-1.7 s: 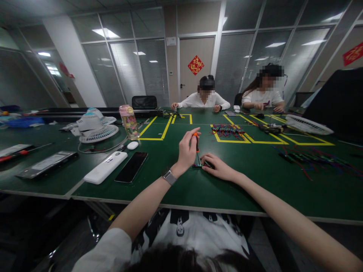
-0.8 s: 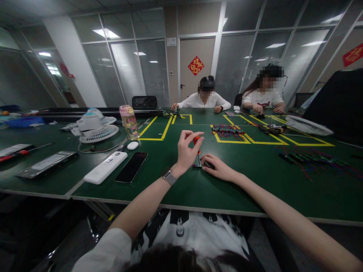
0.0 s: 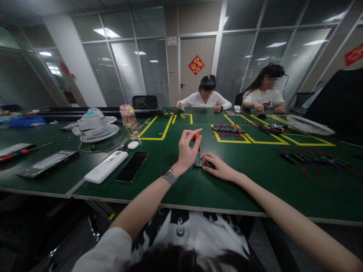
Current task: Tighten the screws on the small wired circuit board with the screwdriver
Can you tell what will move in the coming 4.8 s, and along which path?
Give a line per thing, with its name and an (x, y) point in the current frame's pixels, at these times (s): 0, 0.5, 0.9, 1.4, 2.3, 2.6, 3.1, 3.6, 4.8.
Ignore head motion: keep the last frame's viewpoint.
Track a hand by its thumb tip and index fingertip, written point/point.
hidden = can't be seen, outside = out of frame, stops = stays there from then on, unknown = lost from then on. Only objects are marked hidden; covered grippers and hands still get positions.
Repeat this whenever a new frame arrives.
right hand: (203, 168)/(203, 167) (203, 168)/(202, 166) (203, 167)/(202, 167) (203, 167)/(203, 167) (203, 167)/(202, 167) (203, 167)/(202, 167) (203, 167)/(197, 163) stops

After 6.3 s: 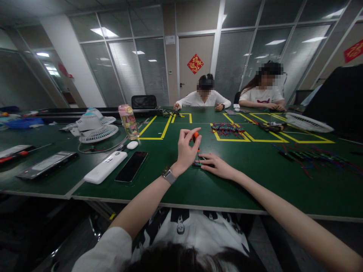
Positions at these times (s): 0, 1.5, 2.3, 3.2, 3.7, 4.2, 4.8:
right hand: (201, 168)/(195, 162) (202, 167)/(197, 163) (203, 166)/(203, 166) stops

